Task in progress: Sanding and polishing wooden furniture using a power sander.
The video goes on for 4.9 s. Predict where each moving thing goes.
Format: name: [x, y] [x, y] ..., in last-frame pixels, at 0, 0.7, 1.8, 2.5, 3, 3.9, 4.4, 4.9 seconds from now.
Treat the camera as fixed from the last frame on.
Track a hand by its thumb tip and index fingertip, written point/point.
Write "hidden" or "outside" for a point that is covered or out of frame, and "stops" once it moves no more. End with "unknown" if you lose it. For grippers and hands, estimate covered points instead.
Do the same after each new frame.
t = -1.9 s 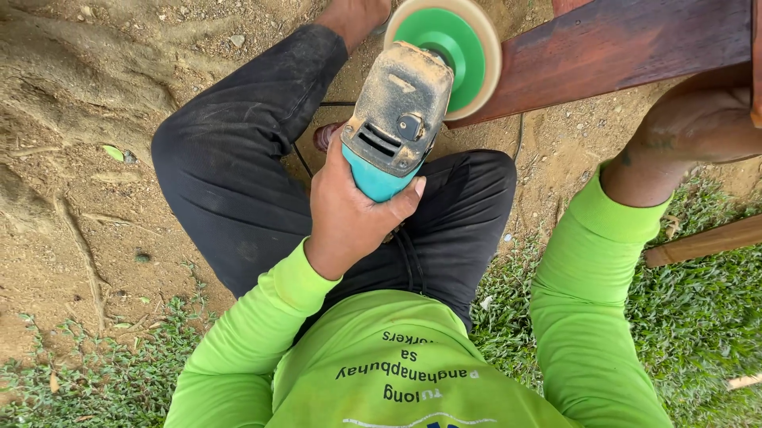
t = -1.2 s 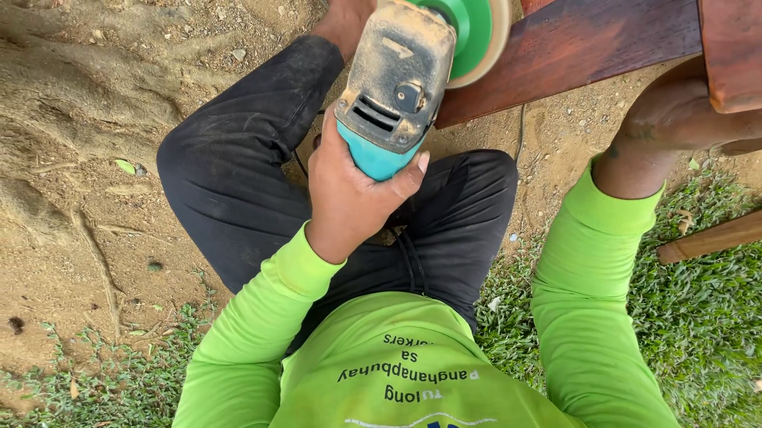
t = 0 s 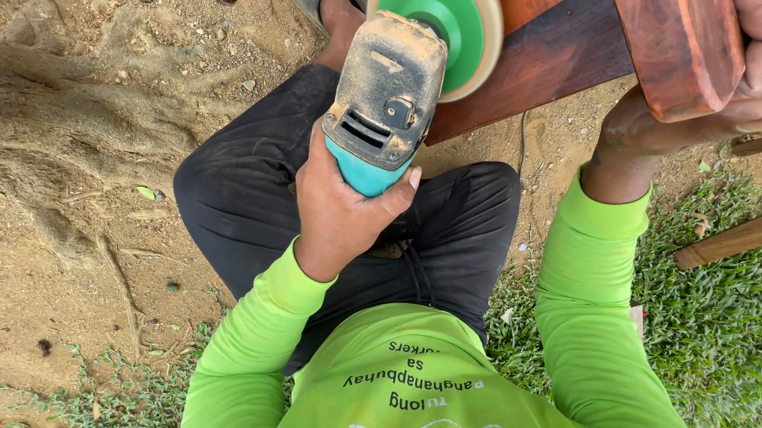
teal power sander with green pad: [388, 93] [383, 66] [384, 73] [386, 71] [395, 127] [382, 142] [360, 94] [389, 96]
reddish-brown wooden furniture piece: [571, 50] [568, 57] [572, 59] [583, 52] [596, 49] [593, 55] [571, 53] [561, 43]
left hand: [421, 175]/[364, 121] [426, 149]/[368, 101] [427, 151]/[370, 106] [425, 149]/[369, 100] [425, 198]/[370, 144] [410, 206]/[366, 161] [402, 166]/[353, 119] [421, 176]/[367, 123]
right hand: [736, 131]/[750, 22] [741, 128]/[754, 22] [752, 137]/outside [756, 137]/outside outside [760, 132]/outside outside [756, 151]/outside

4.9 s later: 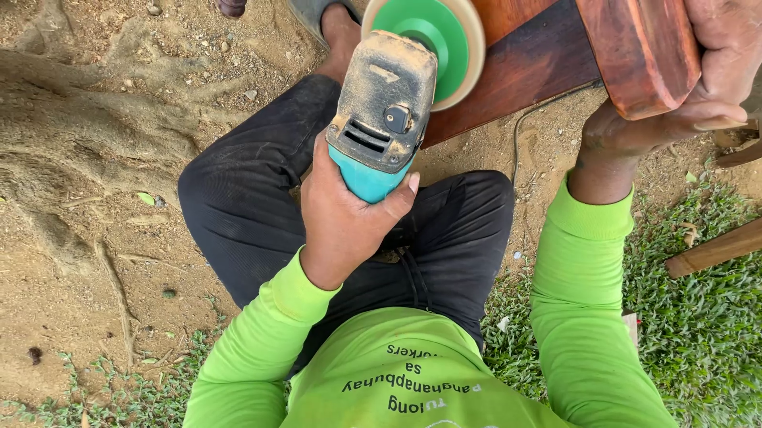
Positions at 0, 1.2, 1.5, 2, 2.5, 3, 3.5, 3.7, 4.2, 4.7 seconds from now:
teal power sander with green pad: [386, 102] [379, 97] [399, 103] [388, 85] [384, 79] [393, 94] [391, 86] [404, 86] stops
left hand: [417, 178]/[365, 128] [415, 176]/[363, 130] [427, 181]/[374, 129] [426, 163]/[373, 117] [424, 160]/[373, 116] [426, 175]/[373, 127] [425, 172]/[372, 121] [432, 174]/[380, 120] stops
right hand: [734, 147]/outside [726, 150]/[696, 14] [731, 157]/[687, 0] [740, 154]/outside [739, 150]/outside [716, 159]/[674, 1] [718, 160]/outside [721, 157]/outside [710, 151]/outside [710, 155]/outside

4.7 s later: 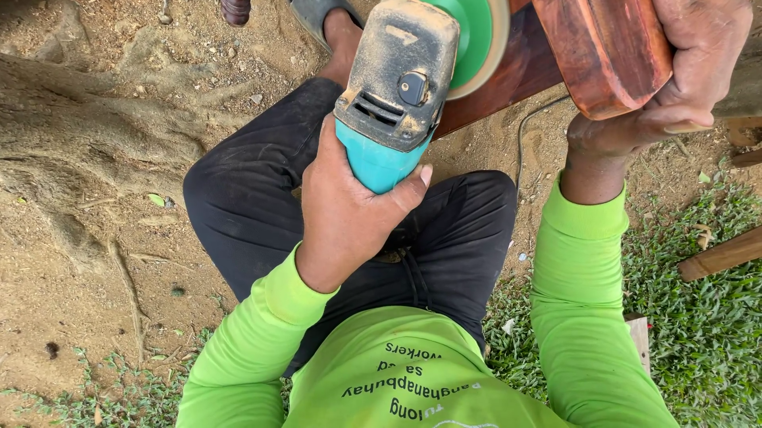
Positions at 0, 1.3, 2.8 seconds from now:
teal power sander with green pad: [400, 78] [407, 105] [396, 130]
reddish-brown wooden furniture piece: [533, 55] [578, 54] [690, 65]
left hand: [426, 170]/[377, 116] [435, 189]/[372, 129] [423, 207]/[364, 147]
right hand: [704, 147]/outside [736, 118]/[724, 30] outside/[681, 83]

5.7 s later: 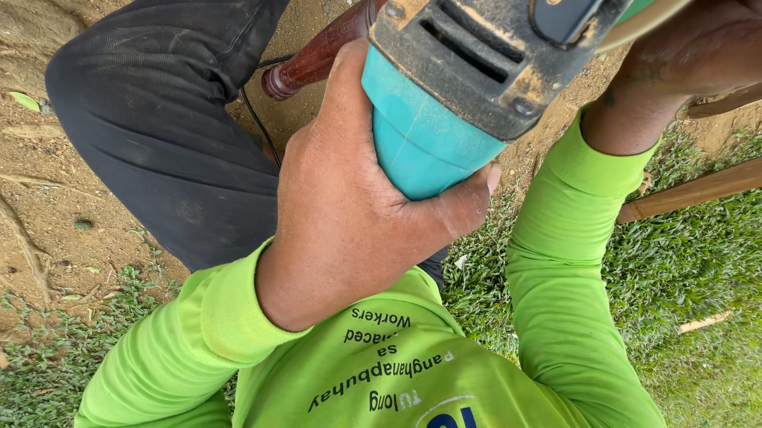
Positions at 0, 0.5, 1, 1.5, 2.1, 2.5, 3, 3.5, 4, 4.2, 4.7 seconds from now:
teal power sander with green pad: [482, 65] [484, 69] [486, 66] [370, 61] [442, 70] [447, 63] [437, 56] [444, 64] [482, 75] [471, 68] [491, 74]
reddish-brown wooden furniture piece: hidden [325, 50] [446, 35] [604, 15] [700, 17] [694, 7] [671, 5] [678, 6] [749, 26] stops
left hand: [479, 186]/[401, 55] [484, 190]/[406, 64] [487, 186]/[405, 63] [404, 184]/[335, 95] [439, 188]/[369, 73] [441, 188]/[372, 65] [441, 190]/[369, 60] [441, 192]/[372, 69] [460, 206]/[390, 70] stops

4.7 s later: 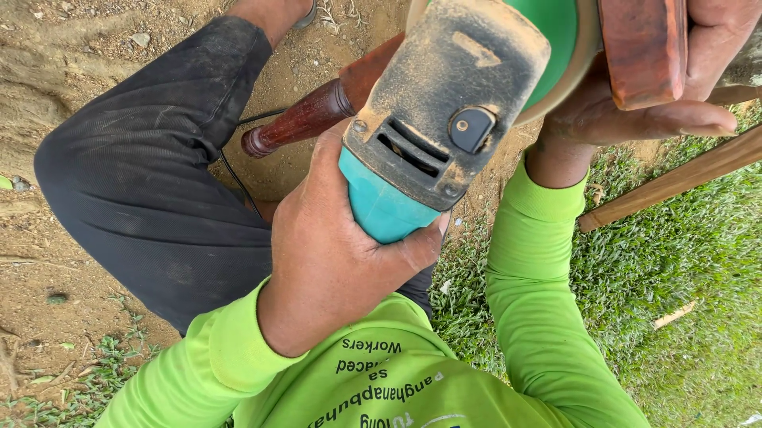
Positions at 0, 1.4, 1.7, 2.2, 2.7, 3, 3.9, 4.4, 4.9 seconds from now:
teal power sander with green pad: [445, 107] [371, 101] [380, 106] [417, 104] [417, 101] [433, 110] [421, 85] [410, 70] [380, 59]
reddish-brown wooden furniture piece: [633, 48] [573, 31] [577, 41] [587, 53] [585, 52] [605, 52] [594, 46] [585, 40] [566, 37]
left hand: [438, 217]/[367, 114] [400, 202]/[334, 125] [402, 207]/[334, 133] [422, 213]/[349, 118] [422, 212]/[352, 117] [431, 220]/[360, 118] [425, 201]/[352, 110] [420, 192]/[350, 118] [412, 182]/[339, 107]
right hand: [727, 142]/outside [737, 141]/outside [737, 149]/[727, 3] [708, 180]/outside [706, 183]/outside [707, 179]/outside [714, 180]/outside [716, 182]/outside [718, 174]/outside

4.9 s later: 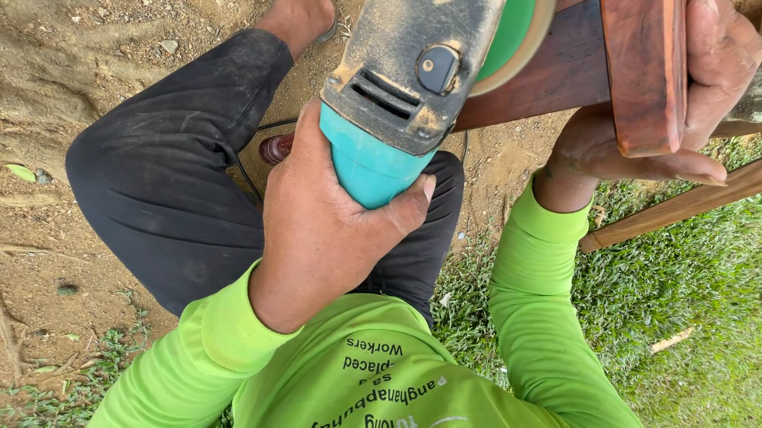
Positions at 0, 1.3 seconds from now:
teal power sander with green pad: [412, 69] [443, 130]
reddish-brown wooden furniture piece: [583, 62] [651, 70]
left hand: [431, 186]/[368, 111] [433, 243]/[338, 115]
right hand: [722, 199]/[705, 16] [728, 162]/[697, 90]

